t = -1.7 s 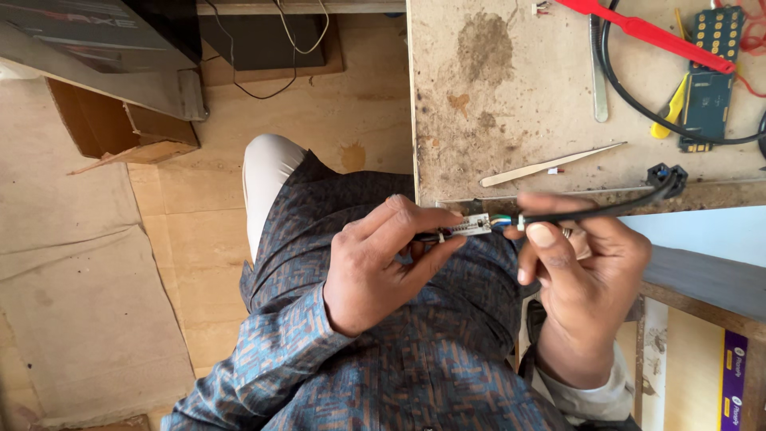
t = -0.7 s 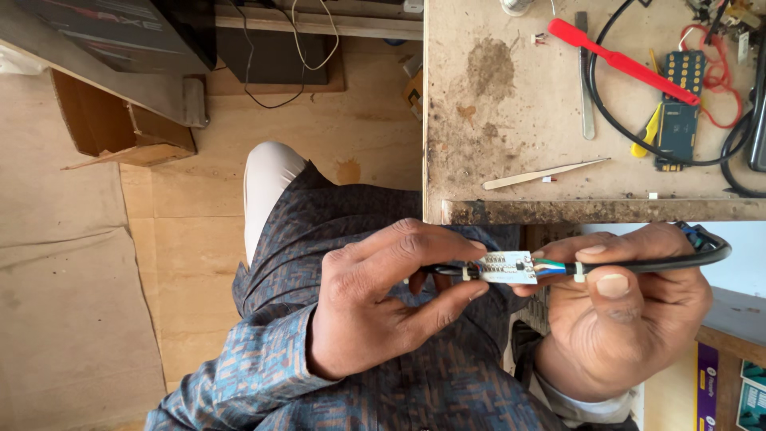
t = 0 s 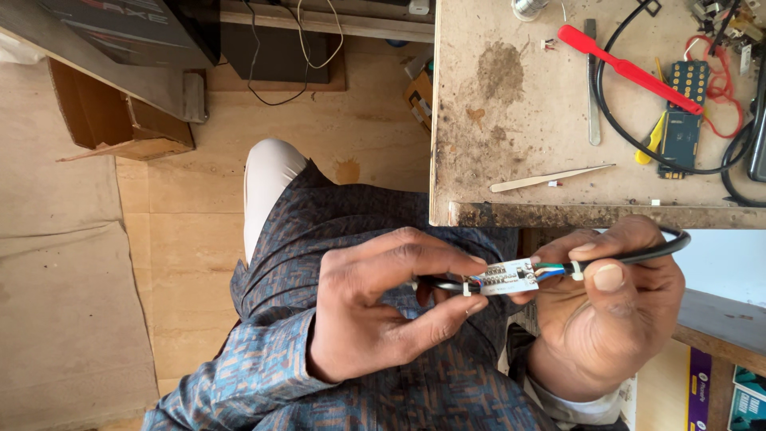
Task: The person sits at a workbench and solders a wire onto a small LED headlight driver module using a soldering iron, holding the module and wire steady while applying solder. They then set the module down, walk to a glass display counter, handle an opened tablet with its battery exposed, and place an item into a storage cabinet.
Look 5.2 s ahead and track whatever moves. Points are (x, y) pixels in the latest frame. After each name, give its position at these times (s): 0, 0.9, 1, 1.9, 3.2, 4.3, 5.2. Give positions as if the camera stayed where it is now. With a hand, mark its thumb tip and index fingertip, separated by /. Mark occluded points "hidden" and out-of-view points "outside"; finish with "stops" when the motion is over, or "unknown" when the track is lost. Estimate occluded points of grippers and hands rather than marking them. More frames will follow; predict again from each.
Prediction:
LED driver module with black cable and connectors: (507, 278) (498, 278) (499, 277) (483, 274) hidden hidden hidden
left hand: (470, 303)/(470, 267) (461, 301)/(470, 262) (463, 301)/(471, 260) (450, 295)/(447, 261) unknown
right hand: (606, 268)/(586, 264) (597, 270)/(583, 268) (597, 269)/(583, 267) (575, 276)/(567, 270) unknown

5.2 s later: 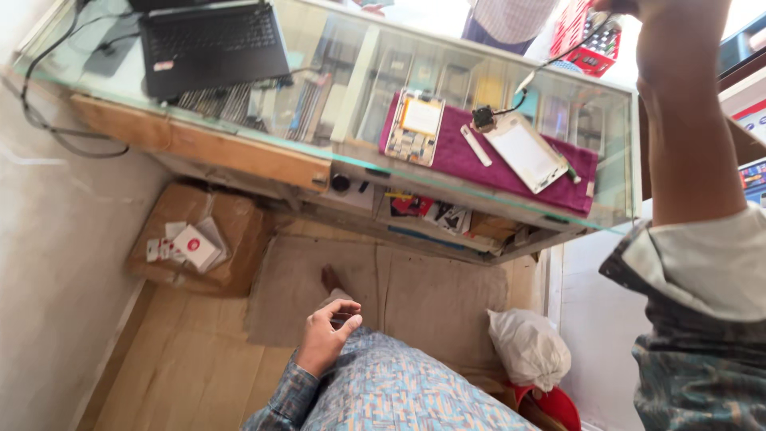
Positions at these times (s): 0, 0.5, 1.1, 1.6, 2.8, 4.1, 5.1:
LED driver module with black cable and connectors: (525, 81) (531, 25) (506, 13) (421, 3) outside stops
opened tablet with exposed battery: (415, 127) (415, 127) (415, 127) (415, 127) (407, 129) (423, 124) (472, 121)
left hand: (359, 318)/(357, 308) (376, 192)/(378, 187) (409, 134)/(409, 131) (418, 131)/(415, 126) (406, 127)/(385, 96) (404, 74)/(412, 74) (450, 65)/(456, 49)
right hand: outside outside outside (424, 14)/(419, 12) (462, 49)/(442, 19) (454, 100)/(445, 102) (512, 80)/(497, 83)

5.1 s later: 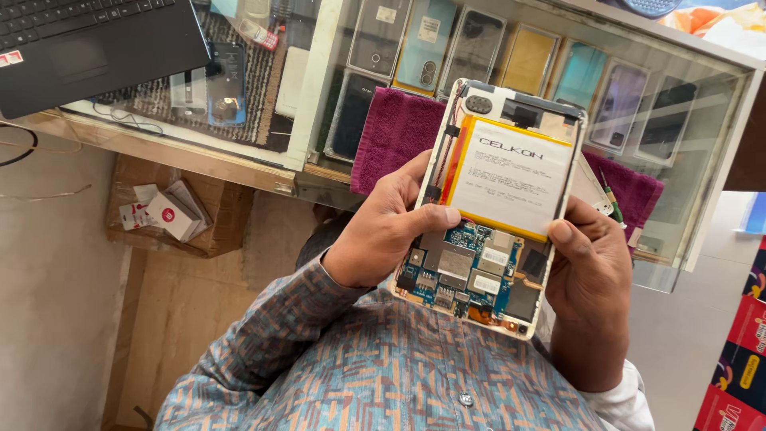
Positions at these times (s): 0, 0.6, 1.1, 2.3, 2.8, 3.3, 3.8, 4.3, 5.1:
opened tablet with exposed battery: (491, 210) (497, 198) (488, 176) (455, 214) (439, 218) (454, 232) (482, 177) (426, 216) (390, 383)
left hand: (455, 217)/(474, 156) (422, 236)/(470, 142) (423, 236)/(467, 138) (403, 237)/(454, 173) (392, 236)/(440, 175) (418, 191)/(458, 171) (451, 186)/(460, 143) (376, 183)/(396, 150) (351, 350)/(384, 334)
right hand: (563, 226)/(538, 194) (564, 235)/(540, 205) (484, 280)/(522, 177) (523, 236)/(549, 196) (497, 289)/(491, 201) (558, 202)/(522, 174) (549, 268)/(531, 207) (478, 280)/(450, 264) outside

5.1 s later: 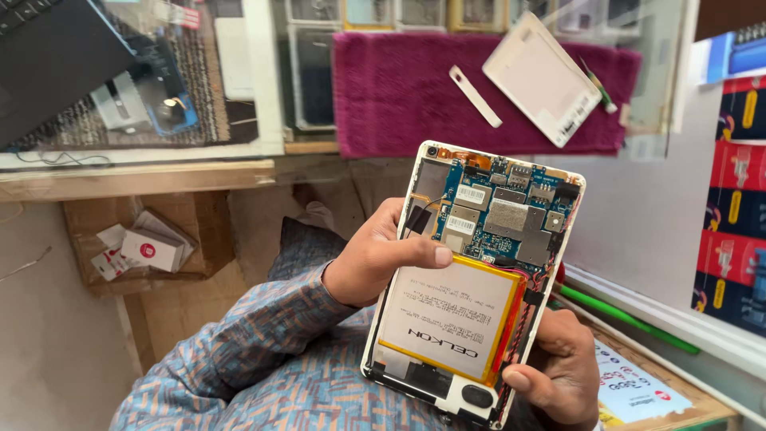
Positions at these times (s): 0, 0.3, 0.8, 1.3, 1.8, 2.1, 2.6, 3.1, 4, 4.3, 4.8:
opened tablet with exposed battery: (472, 285) (563, 394) outside outside outside outside outside outside outside outside outside
left hand: (441, 254)/(462, 232) (549, 385)/(558, 370) outside outside outside outside outside outside outside outside outside
right hand: (513, 372)/(494, 340) outside outside outside outside outside outside outside outside outside outside

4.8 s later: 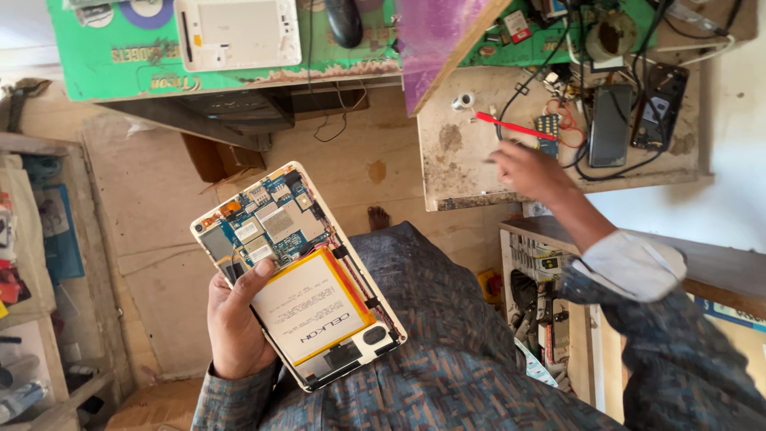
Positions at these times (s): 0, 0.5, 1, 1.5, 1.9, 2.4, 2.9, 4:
opened tablet with exposed battery: (298, 275) (298, 266) (286, 244) (270, 230) (275, 227) (276, 235) (285, 243) (61, 285)
pale pointed metal tweezers: (503, 162) (526, 208) (384, 204) (337, 221) (350, 222) (361, 227) (449, 169) hidden
left hand: (263, 265)/(273, 246) (266, 261)/(277, 241) (258, 249)/(275, 237) (252, 244)/(266, 224) (257, 241)/(271, 223) (258, 246)/(272, 227) (257, 246)/(273, 242) (17, 295)/(34, 279)
right hand: (498, 170)/(488, 161) (531, 215)/(525, 201) (375, 221)/(372, 198) (319, 230)/(326, 215) (327, 231)/(333, 220) (334, 232)/(340, 227) (428, 179)/(430, 165) (343, 133)/(354, 123)

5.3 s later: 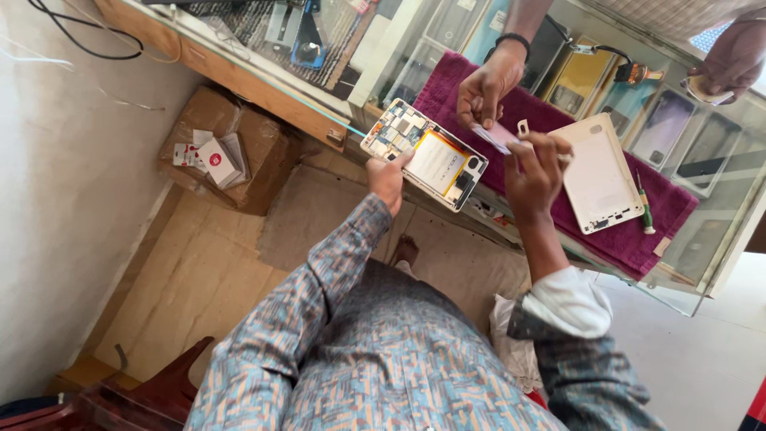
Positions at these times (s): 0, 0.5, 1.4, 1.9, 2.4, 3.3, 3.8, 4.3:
opened tablet with exposed battery: (424, 154) (462, 118) hidden hidden hidden hidden hidden hidden
folded purple banknote: (494, 136) (490, 199) (191, 131) (190, 116) (210, 123) (200, 91) stops
wooden cash drawer: hidden hidden hidden (147, 84) (120, 105) (94, 108) (79, 98) (95, 97)
left hand: (416, 142)/(411, 131) (457, 107)/(452, 107) (188, 104)/(195, 111) (190, 66)/(222, 72) (166, 117)/(194, 129) (125, 104)/(163, 118) (120, 96)/(155, 110) (145, 112)/(173, 122)
right hand: (509, 151)/(513, 146) (500, 213)/(500, 214) (199, 127)/(203, 129) (202, 108)/(206, 106) (220, 120)/(226, 117) (219, 101)/(215, 93) unknown

